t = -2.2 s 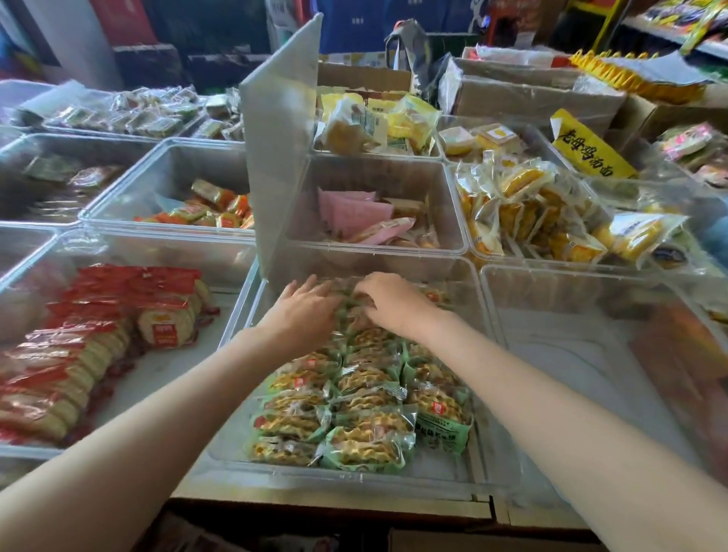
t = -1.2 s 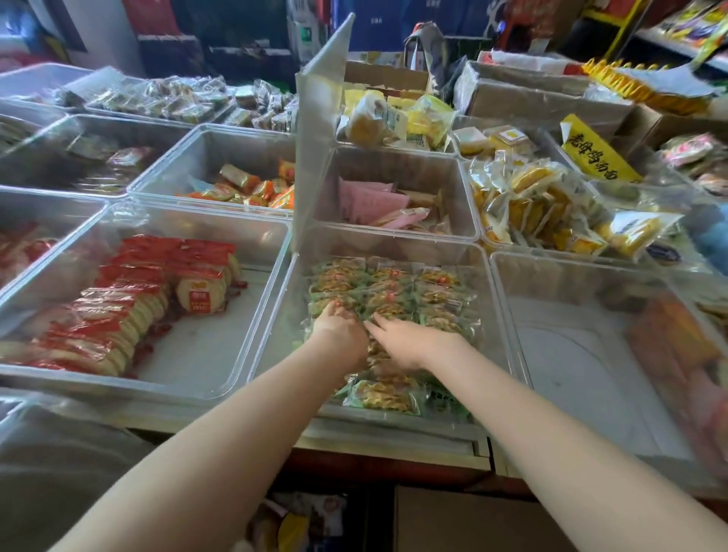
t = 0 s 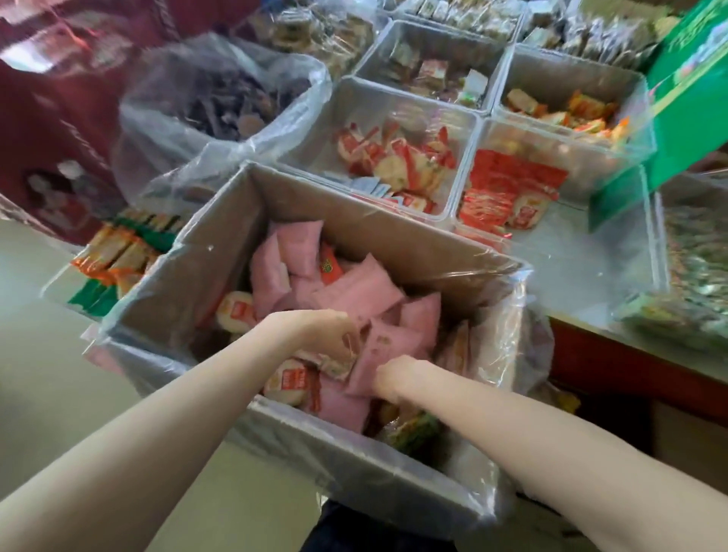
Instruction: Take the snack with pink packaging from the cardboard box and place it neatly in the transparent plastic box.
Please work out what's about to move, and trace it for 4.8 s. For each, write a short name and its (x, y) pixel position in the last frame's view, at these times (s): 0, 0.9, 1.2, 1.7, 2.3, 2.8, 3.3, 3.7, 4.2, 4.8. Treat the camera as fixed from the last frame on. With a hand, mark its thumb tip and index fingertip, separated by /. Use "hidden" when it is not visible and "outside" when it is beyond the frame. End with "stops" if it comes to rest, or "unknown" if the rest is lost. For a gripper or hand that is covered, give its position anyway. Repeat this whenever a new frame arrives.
green snack packet: (409, 430) (480, 307) outside outside outside stops
bunch of red-wrapped round rice crackers: hidden hidden hidden hidden hidden hidden hidden hidden (232, 308) (232, 338)
left hand: (345, 358)/(359, 352) (464, 297)/(458, 291) outside outside outside outside outside (559, 203)/(544, 204) (269, 272)/(288, 267) (247, 331)/(252, 307)
right hand: (394, 394)/(385, 388) (499, 280)/(480, 267) outside outside outside outside outside (571, 245)/(557, 242) (324, 300)/(313, 288) (335, 323)/(327, 316)

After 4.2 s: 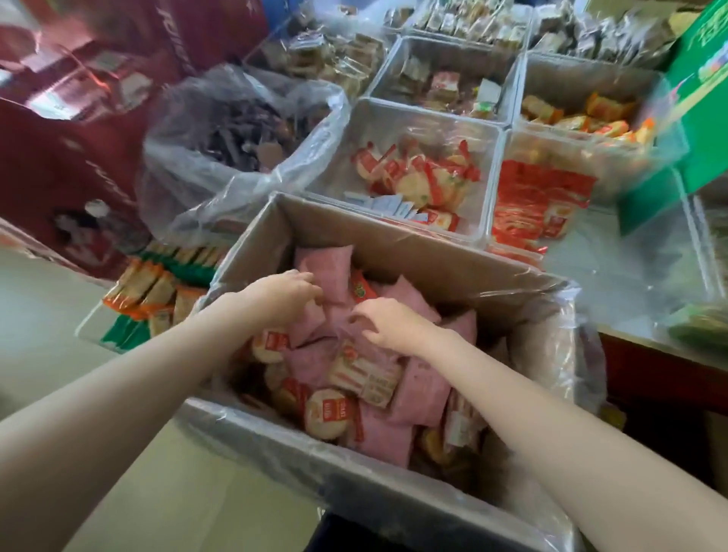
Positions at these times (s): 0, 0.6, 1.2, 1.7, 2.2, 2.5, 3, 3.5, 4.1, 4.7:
bunch of red-wrapped round rice crackers: (271, 344) (271, 372) (290, 328) (317, 248) (305, 237) (288, 280) (304, 289) (353, 235) (501, 182) (560, 198)
left hand: (306, 304)/(323, 297) (284, 362)/(285, 336) (289, 323)/(293, 307) (319, 261)/(310, 236) (306, 252)/(299, 224) (291, 286)/(289, 253) (291, 281)/(268, 269) (348, 245)/(341, 246) (471, 203)/(461, 190) (545, 190)/(534, 190)
right hand: (363, 330)/(349, 316) (372, 350)/(362, 341) (337, 388)/(327, 370) (361, 269)/(368, 265) (371, 309)/(368, 298) unknown

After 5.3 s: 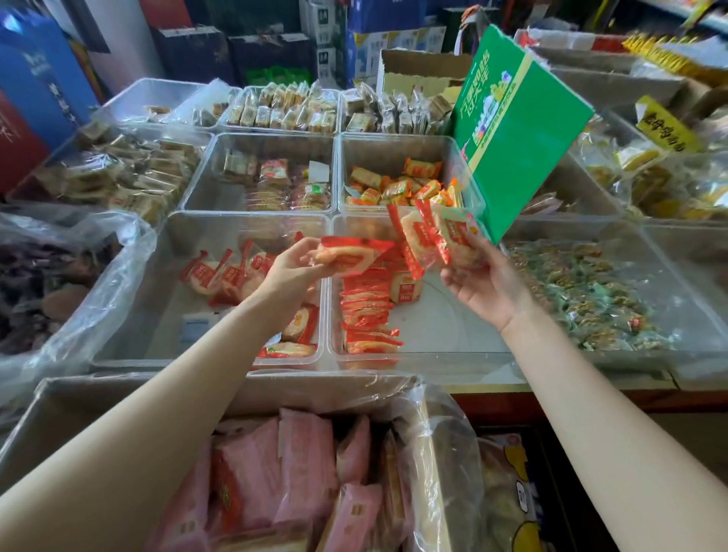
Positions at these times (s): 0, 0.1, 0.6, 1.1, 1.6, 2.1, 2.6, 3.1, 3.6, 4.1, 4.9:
bunch of red-wrapped round rice crackers: (416, 242) (410, 245) (415, 230) (407, 291) (409, 306) (411, 313) stops
bunch of red-wrapped round rice crackers: hidden hidden hidden hidden hidden hidden outside outside outside outside (59, 545)
left hand: (341, 267)/(339, 253) (348, 266)/(348, 257) (411, 249)/(406, 242) (379, 299)/(380, 261) (370, 279)/(379, 259) (305, 326)/(314, 322) (193, 477)/(197, 473) outside/(130, 532) outside/(146, 508) (70, 551)/(86, 489) (134, 499)/(125, 446)
right hand: (466, 232)/(451, 228) (461, 234)/(448, 220) (413, 244)/(408, 202) (413, 306)/(403, 263) (403, 314)/(421, 248) (422, 316)/(429, 287) (226, 440)/(213, 444) outside outside/(126, 543) outside outside

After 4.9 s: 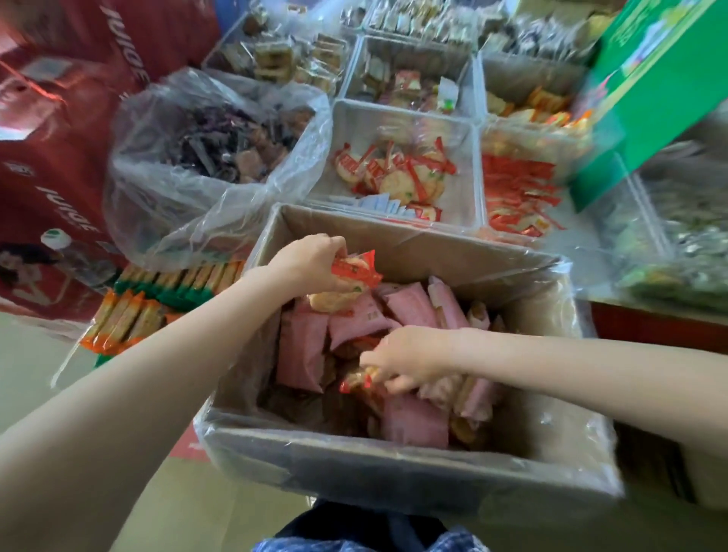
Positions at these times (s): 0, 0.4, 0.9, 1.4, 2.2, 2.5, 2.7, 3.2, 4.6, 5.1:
bunch of red-wrapped round rice crackers: (536, 216) (536, 216) (536, 216) (536, 216) (536, 216) (536, 216) (536, 216) (536, 216) (536, 216) (536, 236)
bunch of red-wrapped round rice crackers: (345, 285) (499, 244) (584, 194) (614, 170) (640, 142) (648, 145) (647, 153) (637, 151) (605, 162) (604, 226)
left hand: (358, 286)/(342, 256) (438, 225)/(414, 232) (555, 190)/(548, 201) (563, 182)/(549, 189) (561, 154)/(568, 120) (564, 187)/(604, 160) (611, 189)/(610, 161) (593, 157)/(595, 167) (608, 136)/(563, 167) (549, 220)/(561, 216)
right hand: (380, 380)/(367, 361) (543, 236)/(534, 231) (567, 241)/(551, 220) (650, 142)/(612, 151) (664, 141)/(631, 146) (678, 140)/(628, 135) (660, 153)/(609, 158) (652, 144)/(620, 145) (608, 154)/(586, 156) (599, 239)/(573, 232)

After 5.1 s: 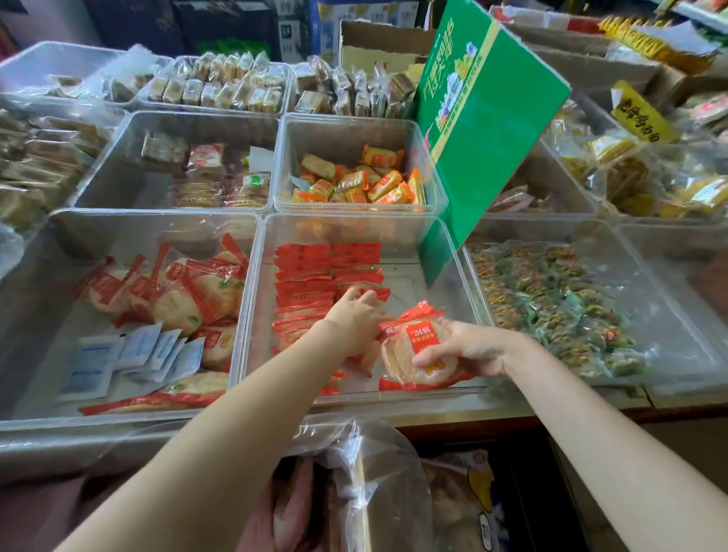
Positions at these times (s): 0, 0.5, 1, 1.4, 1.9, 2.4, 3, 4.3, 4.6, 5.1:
bunch of red-wrapped round rice crackers: (365, 348) (363, 313) (360, 306) stops
bunch of red-wrapped round rice crackers: (419, 349) (372, 351) (358, 354) (368, 367) (363, 343) stops
left hand: (373, 328)/(393, 315) (340, 316)/(369, 278) (350, 292)/(377, 277) (375, 335)/(380, 307) (294, 302)/(303, 288) outside outside outside outside outside
right hand: (415, 371)/(399, 345) (375, 380)/(375, 322) (357, 384)/(380, 328) (366, 371)/(381, 307) (360, 316)/(365, 283) outside outside outside outside outside

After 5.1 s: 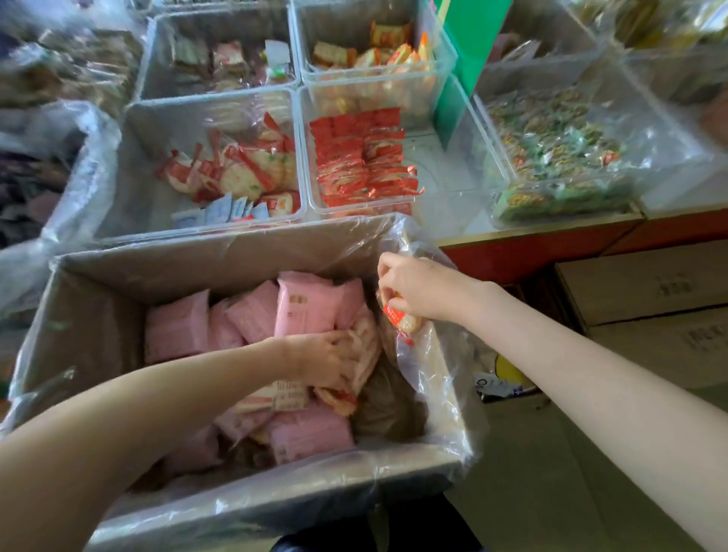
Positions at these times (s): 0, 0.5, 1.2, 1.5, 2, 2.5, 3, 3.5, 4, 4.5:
pair of red-wrapped round rice crackers: (400, 319) (324, 225) (430, 112) (432, 137) (390, 202) (390, 205) (400, 207) (400, 207) (400, 201) (394, 203)
left hand: (311, 384)/(322, 388) (265, 232)/(263, 229) (352, 166)/(359, 158) (403, 190)/(403, 175) (383, 181)/(388, 179) (392, 184)/(396, 178) (378, 167)/(379, 163) (370, 149)/(375, 143) (388, 200)/(380, 186) (374, 194)/(381, 189)
right hand: (388, 296)/(388, 303) (357, 231)/(360, 195) (425, 111)/(449, 77) (434, 141)/(423, 116) (393, 210)/(378, 187) (398, 206)/(397, 201) (393, 192)/(397, 190) (407, 155)/(405, 155) (413, 202)/(416, 203) (389, 219)/(392, 207)

